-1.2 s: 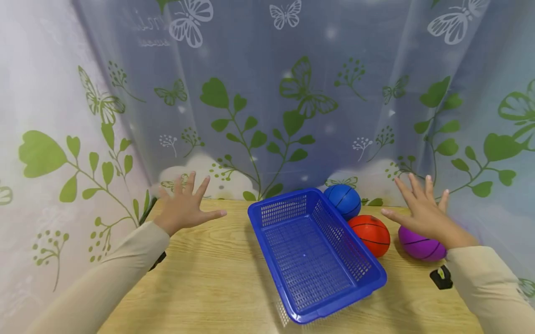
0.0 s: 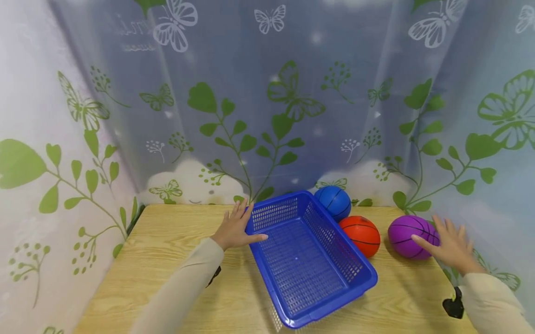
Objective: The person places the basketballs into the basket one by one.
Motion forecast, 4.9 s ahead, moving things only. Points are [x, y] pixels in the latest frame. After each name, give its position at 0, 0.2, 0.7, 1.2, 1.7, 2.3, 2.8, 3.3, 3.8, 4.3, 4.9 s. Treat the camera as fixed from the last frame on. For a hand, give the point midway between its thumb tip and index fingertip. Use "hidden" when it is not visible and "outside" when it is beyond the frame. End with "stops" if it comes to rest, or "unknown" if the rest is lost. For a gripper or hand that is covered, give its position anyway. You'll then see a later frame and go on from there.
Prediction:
purple basketball: [413, 238] [413, 238] [413, 238] [410, 235] [408, 236] [409, 238] [411, 230] [398, 208] [337, 221] [296, 219] [286, 223]
right hand: [416, 221] [417, 226] [413, 229] [410, 228] [409, 230] [411, 231] [411, 224] [399, 204] [342, 214] [300, 212] [290, 217]

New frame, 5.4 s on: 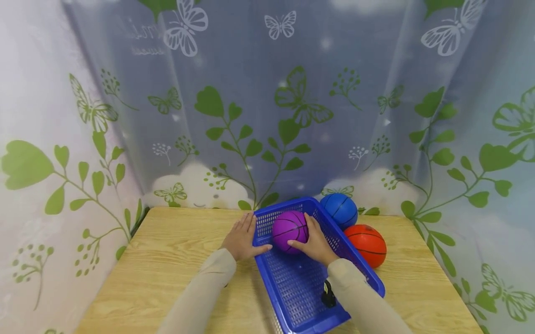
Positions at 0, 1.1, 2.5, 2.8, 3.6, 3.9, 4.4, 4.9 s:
orange-red basketball: [365, 245] [365, 245] [364, 244] [365, 244] [384, 242] [380, 239] [357, 237] [325, 257]
right hand: [296, 223] [326, 211] [366, 234] [366, 234] [385, 229] [381, 226] [361, 226] [327, 245]

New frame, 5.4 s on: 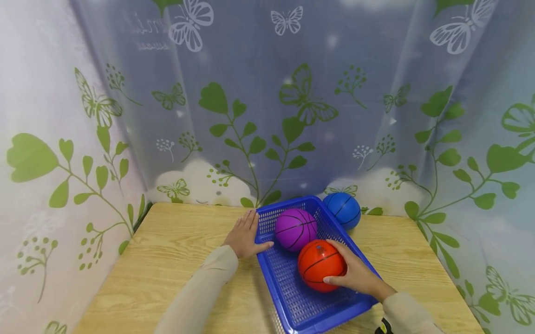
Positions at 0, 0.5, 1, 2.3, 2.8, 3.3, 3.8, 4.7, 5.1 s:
blue basketball: [342, 210] [342, 210] [342, 210] [342, 210] [341, 210] [341, 210] [351, 217] [357, 222] [354, 224]
right hand: [322, 253] [324, 253] [330, 239] [349, 195] [343, 198] [341, 207] [361, 211] [364, 213] [359, 216]

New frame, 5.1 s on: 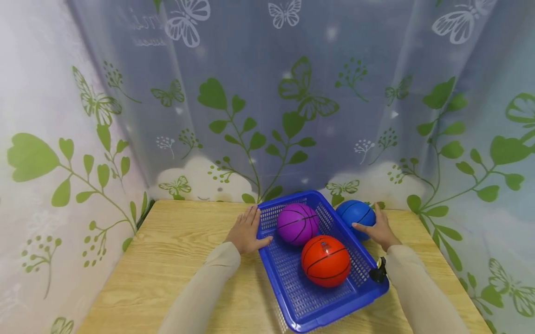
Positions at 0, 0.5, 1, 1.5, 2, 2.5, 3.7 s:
blue basketball: [355, 219] [354, 219] [360, 214] [355, 206] [319, 254] [306, 278] [309, 284]
right hand: [360, 211] [356, 212] [361, 206] [362, 202] [329, 245] [310, 267] [307, 268]

